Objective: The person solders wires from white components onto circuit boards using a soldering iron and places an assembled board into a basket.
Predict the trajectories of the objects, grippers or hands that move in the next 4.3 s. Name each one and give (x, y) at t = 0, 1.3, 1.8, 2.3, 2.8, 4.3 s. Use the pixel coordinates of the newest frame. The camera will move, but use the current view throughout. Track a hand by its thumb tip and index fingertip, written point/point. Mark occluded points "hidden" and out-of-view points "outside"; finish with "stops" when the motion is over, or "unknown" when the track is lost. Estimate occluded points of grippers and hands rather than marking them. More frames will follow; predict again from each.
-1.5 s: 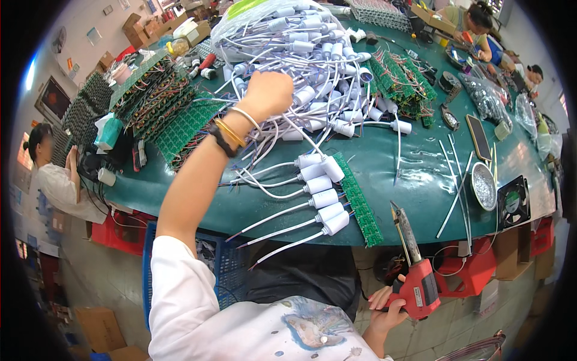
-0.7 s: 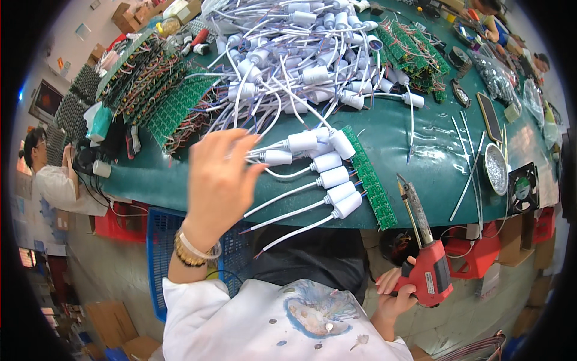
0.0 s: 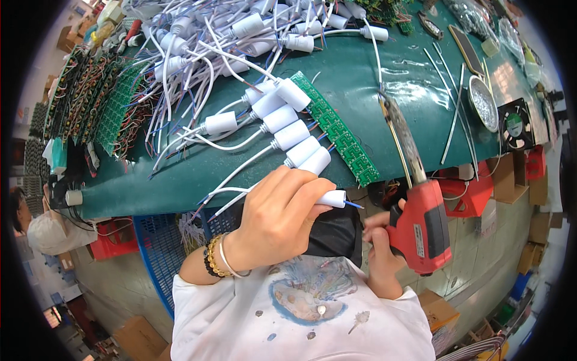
red soldering gun: (420, 212) (412, 210) (417, 204) (431, 214) (437, 205) (431, 241)
white cylindrical component with cable: (329, 199) (338, 233) (338, 224) (329, 196) (330, 171) (333, 163)
left hand: (321, 207)/(329, 186) (348, 239)/(342, 222) (347, 233)/(342, 208) (331, 193)/(324, 184) (332, 173)/(321, 169) (328, 171)/(322, 170)
right hand: (373, 228)/(397, 196) (361, 227)/(363, 226) (363, 221)/(390, 191) (378, 216)/(404, 189) (395, 220)/(417, 186) (413, 278)/(405, 231)

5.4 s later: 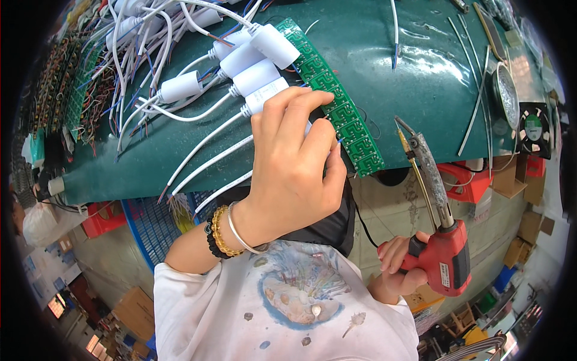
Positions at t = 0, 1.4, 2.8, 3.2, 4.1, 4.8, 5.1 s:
red soldering gun: (444, 248) (444, 243) (458, 215) (455, 214) (423, 201) (419, 194) (403, 186)
green circuit board strip with white components: (337, 99) (329, 93) (331, 90) (333, 95) stops
white cylindrical component with cable: (180, 87) (180, 87) (180, 87) (177, 81) (334, 219) (329, 220) (329, 229)
left hand: (329, 148)/(328, 146) (324, 144)/(325, 137) (333, 146)/(324, 121) (191, 96)/(178, 75) (344, 223)/(340, 206) (331, 222)/(328, 201) (326, 234)/(330, 217)
right hand: (421, 289)/(420, 224) (421, 291)/(416, 226) (453, 253)/(440, 200) (444, 255)/(432, 200) (358, 212)/(395, 180) (363, 189)/(382, 168) (360, 180)/(367, 161)

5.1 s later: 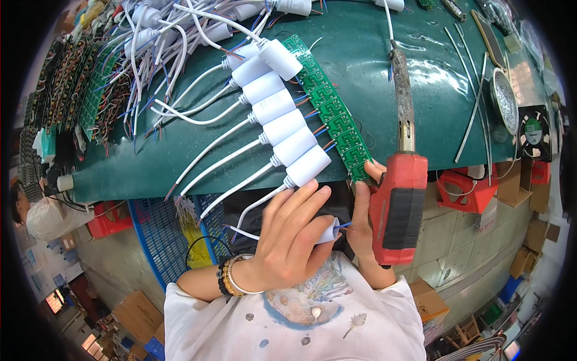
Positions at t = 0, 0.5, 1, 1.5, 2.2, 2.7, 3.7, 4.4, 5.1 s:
red soldering gun: (400, 192) (411, 187) (415, 190) (421, 186) (451, 252) (440, 250) (434, 203) stops
white cylindrical component with cable: (327, 231) (328, 197) (341, 170) hidden hidden hidden hidden hidden hidden
left hand: (325, 238)/(329, 220) (328, 210)/(335, 193) (329, 178)/(329, 166) (324, 175)/(324, 164) (326, 173)/(324, 167) unknown
right hand: (359, 187)/(365, 169) (361, 181)/(368, 165) (363, 184)/(369, 164) (360, 185)/(372, 165) (440, 305)/(428, 242) (412, 294)/(422, 261) (363, 209)/(365, 208) (363, 209)/(367, 192) (359, 213)/(360, 203)

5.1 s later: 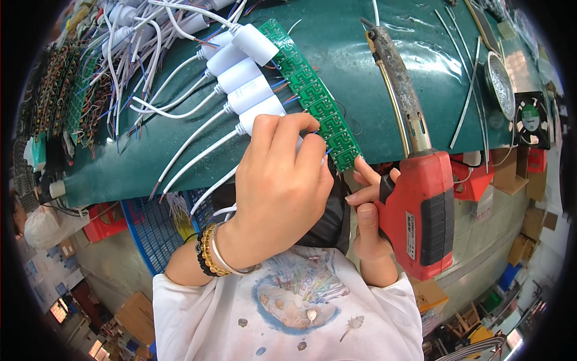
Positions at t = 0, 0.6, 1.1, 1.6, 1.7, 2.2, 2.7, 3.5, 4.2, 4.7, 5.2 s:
red soldering gun: (424, 194) (477, 241) (449, 230) (457, 237) (456, 232) (460, 220) (459, 210) (458, 201) (411, 201) (418, 199) (398, 180)
white cylindrical component with cable: hidden hidden hidden hidden hidden hidden hidden (170, 84) (306, 231) (276, 242) (263, 250)
left hand: (314, 160)/(317, 152) (313, 163)/(317, 153) (312, 163)/(316, 153) (313, 162)/(317, 152) (313, 162)/(317, 152) (313, 163)/(316, 144) (328, 176)/(323, 150) (160, 166)/(145, 166) (304, 226)/(311, 215) (290, 250)/(277, 227) (276, 252)/(267, 233)
right hand: (348, 205)/(348, 194) (461, 295)/(455, 216) (438, 270)/(427, 240) (437, 279)/(431, 238) (440, 279)/(430, 227) (434, 264)/(427, 201) (439, 249)/(427, 195) (441, 226)/(433, 192) (345, 228)/(379, 180) (358, 201)/(388, 171) (342, 182)/(346, 164)

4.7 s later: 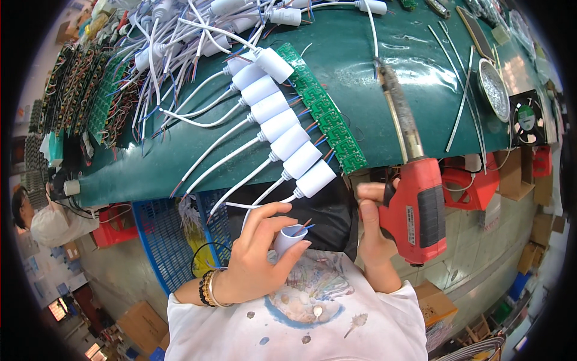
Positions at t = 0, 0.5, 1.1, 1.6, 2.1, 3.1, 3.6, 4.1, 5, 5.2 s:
red soldering gun: (417, 197) (399, 181) (421, 192) (451, 250) (454, 265) (435, 264) (434, 262) (433, 263) (440, 258) (443, 249)
white cylindrical component with cable: (315, 179) (320, 179) (321, 121) stops
white cylindrical component with cable: (290, 238) (280, 239) (296, 215) (325, 195) (326, 183) (334, 172) (328, 171) (321, 170) (318, 168) (315, 166)
left hand: (302, 247)/(292, 224) (291, 244)/(284, 220) (311, 217)/(303, 186) (330, 192)/(329, 180) (330, 175)/(331, 168) (329, 172)/(331, 166) (331, 172)/(330, 166) (329, 175)/(330, 170) stops
right hand: (363, 201)/(389, 173) (349, 184)/(352, 168) (362, 194)/(390, 167) (400, 258)/(429, 219) (417, 299)/(431, 240) (410, 307)/(411, 249) (407, 302)/(409, 244) (410, 305)/(408, 250) (411, 298)/(408, 241) (418, 287)/(413, 234)

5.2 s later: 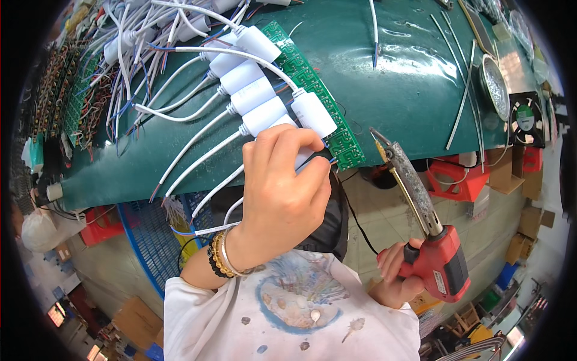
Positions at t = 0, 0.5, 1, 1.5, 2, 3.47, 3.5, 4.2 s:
red soldering gun: (440, 253) (450, 240) (466, 224) (542, 120) outside (462, 149) (458, 149) (405, 139)
green circuit board strip with white components: (318, 93) (316, 93) (298, 122) hidden (91, 344) hidden hidden hidden
white cylindrical component with cable: (292, 157) (292, 157) (218, 174) hidden hidden hidden hidden hidden
white cylindrical component with cable: (313, 114) (313, 114) (248, 110) hidden hidden hidden hidden hidden
white cylindrical component with cable: (305, 165) (309, 177) (240, 204) hidden hidden hidden hidden hidden
green circuit board strip with short wires: hidden hidden hidden hidden hidden (354, 96) (357, 96) (334, 89)
left hand: (316, 174)/(321, 166) (301, 180)/(307, 125) (261, 201)/(206, 113) unknown
right hand: (414, 293)/(409, 235) (435, 276)/(424, 221) (439, 236)/(445, 204) (497, 92)/(502, 81) outside (414, 142)/(425, 132) (416, 142)/(429, 132) (393, 151)/(416, 133)

